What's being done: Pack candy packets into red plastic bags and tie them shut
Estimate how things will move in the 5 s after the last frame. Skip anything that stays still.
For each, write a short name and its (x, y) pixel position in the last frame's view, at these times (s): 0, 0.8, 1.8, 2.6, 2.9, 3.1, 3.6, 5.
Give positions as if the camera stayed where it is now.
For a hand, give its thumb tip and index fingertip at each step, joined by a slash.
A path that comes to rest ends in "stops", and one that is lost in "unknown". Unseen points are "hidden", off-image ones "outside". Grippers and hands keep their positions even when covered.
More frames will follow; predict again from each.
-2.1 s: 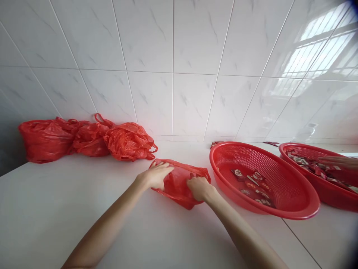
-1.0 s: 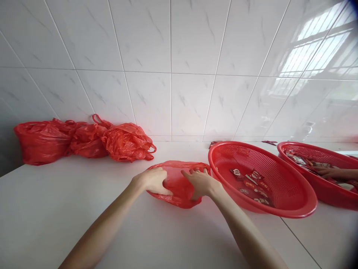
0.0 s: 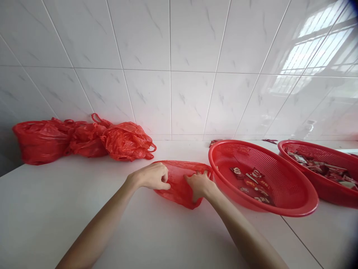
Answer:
left hand: (165, 187)/(156, 187) (157, 182)/(162, 183) (167, 183)/(166, 187) (168, 187)/(170, 186) (157, 192)/(166, 182) (162, 191)/(165, 183) (173, 194)/(174, 188) (175, 199)/(181, 185)
right hand: (196, 206)/(186, 177) (196, 206)/(185, 180) (194, 203)/(184, 177) (192, 183)/(188, 183) (198, 191)/(192, 186) (199, 189)/(190, 182) (202, 170)/(195, 153) unknown

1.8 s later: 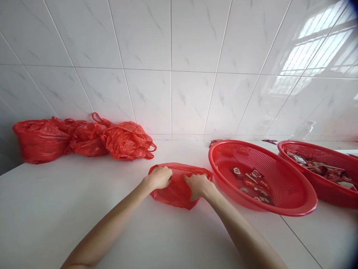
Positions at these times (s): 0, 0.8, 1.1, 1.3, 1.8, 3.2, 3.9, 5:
handful of red candy packets: hidden hidden hidden hidden hidden hidden (233, 180) (236, 163)
left hand: (167, 183)/(166, 187) (168, 187)/(170, 186) (158, 191)/(166, 182) (162, 191)/(165, 182) (173, 194)/(174, 188) (175, 198)/(181, 185) (175, 197)/(180, 185) (170, 191)/(176, 178)
right hand: (194, 203)/(184, 177) (192, 182)/(188, 183) (198, 191)/(192, 186) (199, 189)/(190, 182) (203, 170)/(196, 153) unknown

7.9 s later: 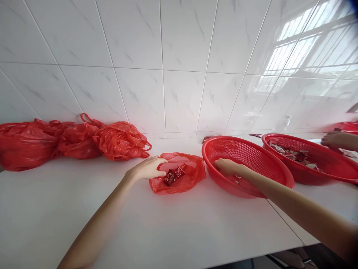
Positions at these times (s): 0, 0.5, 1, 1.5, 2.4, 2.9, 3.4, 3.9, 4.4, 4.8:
red plastic bag: (178, 174) (178, 173) (174, 173) (172, 166) (169, 167) (165, 166) (164, 165) (166, 165) (164, 166) (162, 173)
handful of red candy packets: (217, 166) (212, 143) (177, 174) (177, 170) (177, 170) hidden hidden hidden hidden hidden
left hand: (166, 173)/(167, 162) (162, 175)/(168, 161) (151, 168)/(163, 156) (147, 154)/(154, 144) (149, 165)/(149, 156) (148, 162)/(136, 167) (140, 171)/(138, 173) (142, 160)/(144, 160) (147, 150)/(147, 153) (151, 136)/(153, 135)
right hand: (217, 173)/(218, 172) (206, 147)/(207, 147) (185, 178)/(187, 180) (196, 170)/(190, 170) (192, 148)/(186, 143) (188, 137)/(187, 131) (195, 138)/(188, 126) (196, 144)/(183, 132) (187, 137)/(183, 135) (183, 134)/(184, 133)

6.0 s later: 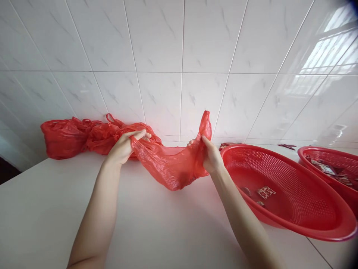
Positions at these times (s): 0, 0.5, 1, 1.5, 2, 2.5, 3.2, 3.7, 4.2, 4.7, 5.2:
red plastic bag: (175, 166) (176, 166) (173, 171) (178, 178) (175, 174) (182, 177) (180, 179) (180, 175) (182, 176) (176, 170) (177, 170)
left hand: (147, 132)/(150, 137) (147, 176)/(163, 154) (168, 143)/(164, 151) (176, 148)/(162, 156) (171, 155)/(168, 163) (172, 161)/(179, 156) (176, 157)/(179, 160) (180, 164)/(181, 158) (183, 159)/(181, 160) (168, 150)/(172, 149) (169, 154)/(174, 145)
right hand: (202, 134)/(197, 142) (202, 134)/(200, 141) (188, 143)/(189, 151) (178, 163)/(184, 164) (182, 163)/(174, 153) (186, 160)/(179, 151) (186, 160)/(183, 151) (186, 159)/(184, 147) (180, 157)/(179, 152) (196, 158)/(196, 160) (196, 148)/(197, 153)

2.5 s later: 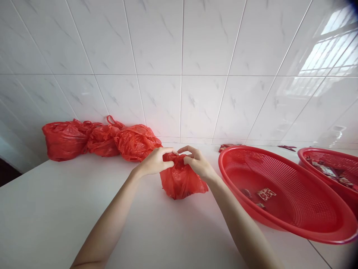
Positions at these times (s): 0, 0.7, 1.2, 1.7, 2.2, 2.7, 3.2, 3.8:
red plastic bag: (182, 179) (180, 181) (180, 177) (182, 177) (176, 172) (177, 171) (178, 180) (166, 164)
left hand: (172, 163)/(179, 157) (176, 159)/(178, 162) (180, 166)/(181, 160) (182, 160)/(181, 161) (168, 151)/(173, 151) (169, 156)/(174, 147) (182, 150)/(181, 158) (152, 137)/(154, 142)
right hand: (186, 162)/(179, 153) (186, 162)/(183, 153) (186, 161)/(184, 149) (180, 159)/(179, 154) (196, 160)/(196, 162) (196, 150)/(197, 155) (173, 180)/(170, 160) (164, 177)/(166, 152)

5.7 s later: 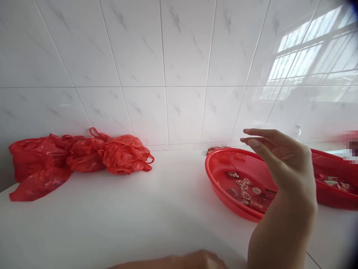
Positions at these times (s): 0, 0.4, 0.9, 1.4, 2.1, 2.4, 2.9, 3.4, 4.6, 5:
red plastic bag: hidden (128, 155) (130, 142) (131, 139) (170, 184) (175, 190) (176, 178) (177, 174) (173, 169) (169, 181)
left hand: outside (144, 160)/(148, 155) (128, 128)/(125, 135) (130, 116)/(132, 122) (151, 177)/(159, 170) (171, 176)/(172, 168) (170, 156)/(174, 155) (158, 151)/(161, 151) (154, 155)/(156, 151) (159, 166)/(162, 162)
right hand: (250, 141)/(248, 133) (235, 152)/(232, 143) (204, 159)/(199, 154) (187, 166)/(183, 160) (189, 174)/(185, 167) (191, 170)/(187, 168) (190, 155)/(191, 144) (187, 148)/(197, 137) (191, 162)/(196, 139) (179, 164)/(184, 145)

